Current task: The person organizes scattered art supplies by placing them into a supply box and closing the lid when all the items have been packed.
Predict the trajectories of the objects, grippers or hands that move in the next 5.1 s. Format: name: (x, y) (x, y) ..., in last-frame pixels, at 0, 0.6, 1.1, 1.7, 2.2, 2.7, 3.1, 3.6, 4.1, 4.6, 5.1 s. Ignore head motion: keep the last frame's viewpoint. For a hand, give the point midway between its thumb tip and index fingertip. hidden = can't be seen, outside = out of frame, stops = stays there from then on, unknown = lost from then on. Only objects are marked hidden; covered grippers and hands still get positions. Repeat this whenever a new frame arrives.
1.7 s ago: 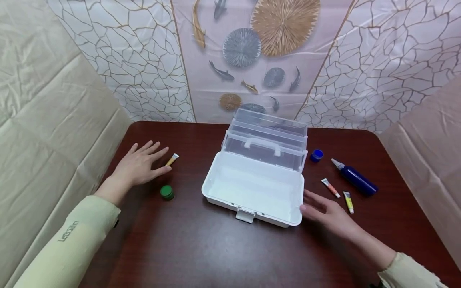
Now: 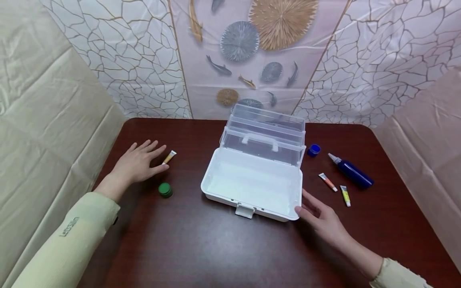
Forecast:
ochre paint tube: (169, 157) (169, 157) (169, 157) (171, 158) (172, 160) (171, 160) (171, 161) (171, 162) (174, 158) (189, 150) (214, 147)
left hand: (173, 156) (173, 158) (174, 160) (174, 159) (174, 159) (174, 161) (174, 161) (174, 162) (177, 158) (191, 150) (216, 144)

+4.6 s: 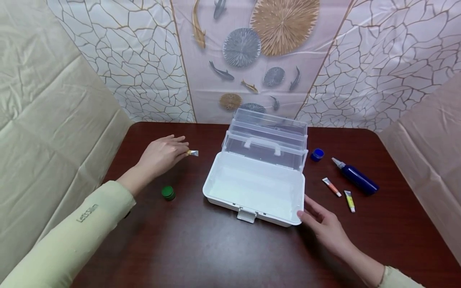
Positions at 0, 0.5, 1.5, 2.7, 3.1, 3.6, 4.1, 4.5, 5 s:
ochre paint tube: (192, 153) (216, 150) (245, 159) stops
left hand: (194, 153) (218, 148) (245, 158) (246, 162) (245, 163) (243, 160) (225, 156) (210, 159) (198, 161)

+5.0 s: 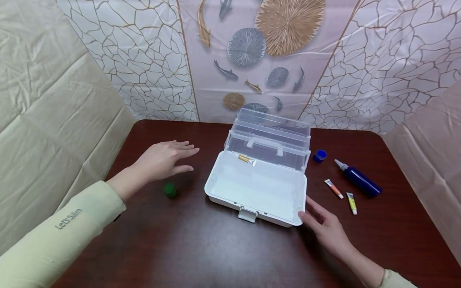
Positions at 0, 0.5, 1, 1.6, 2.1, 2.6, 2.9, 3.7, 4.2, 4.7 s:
green paint jar: (170, 190) (170, 190) (170, 190) (170, 190) (170, 190) (170, 189) (174, 189) (185, 170) (200, 158) (220, 147)
left hand: (201, 160) (191, 170) (183, 181) (178, 188) (178, 188) (180, 188) (183, 188) (194, 170) (208, 158) (228, 147)

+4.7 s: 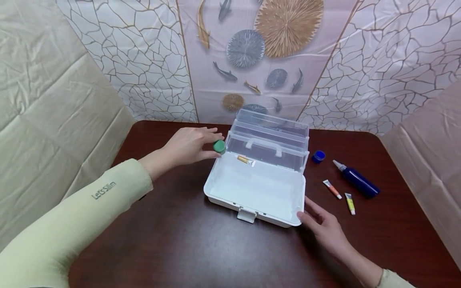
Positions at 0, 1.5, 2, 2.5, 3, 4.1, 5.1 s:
green paint jar: (220, 147) (248, 125) stops
left hand: (227, 147) (254, 129) (254, 130) (255, 131) (252, 127) (226, 137) (215, 170)

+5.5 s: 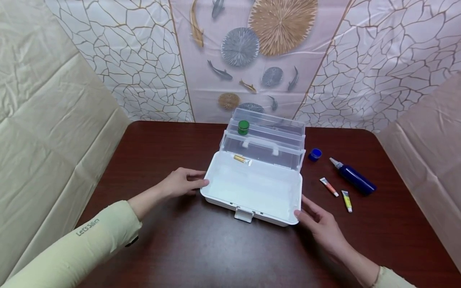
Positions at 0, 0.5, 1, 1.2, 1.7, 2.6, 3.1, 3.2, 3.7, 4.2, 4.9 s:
right hand: (299, 200) (300, 201) (300, 200) (300, 201) (302, 198) (320, 157) (321, 148) (321, 147) (318, 149) stops

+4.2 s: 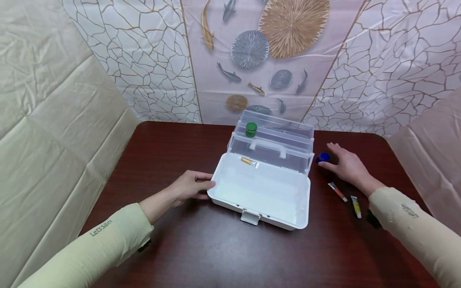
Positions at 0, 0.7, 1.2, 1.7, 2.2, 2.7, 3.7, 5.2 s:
blue paint jar: (323, 158) (323, 158) (323, 157) (322, 156) (324, 153) (325, 150) (329, 148) (283, 131)
right hand: (326, 154) (327, 156) (326, 156) (325, 154) (326, 151) (328, 150) (331, 148) (285, 131)

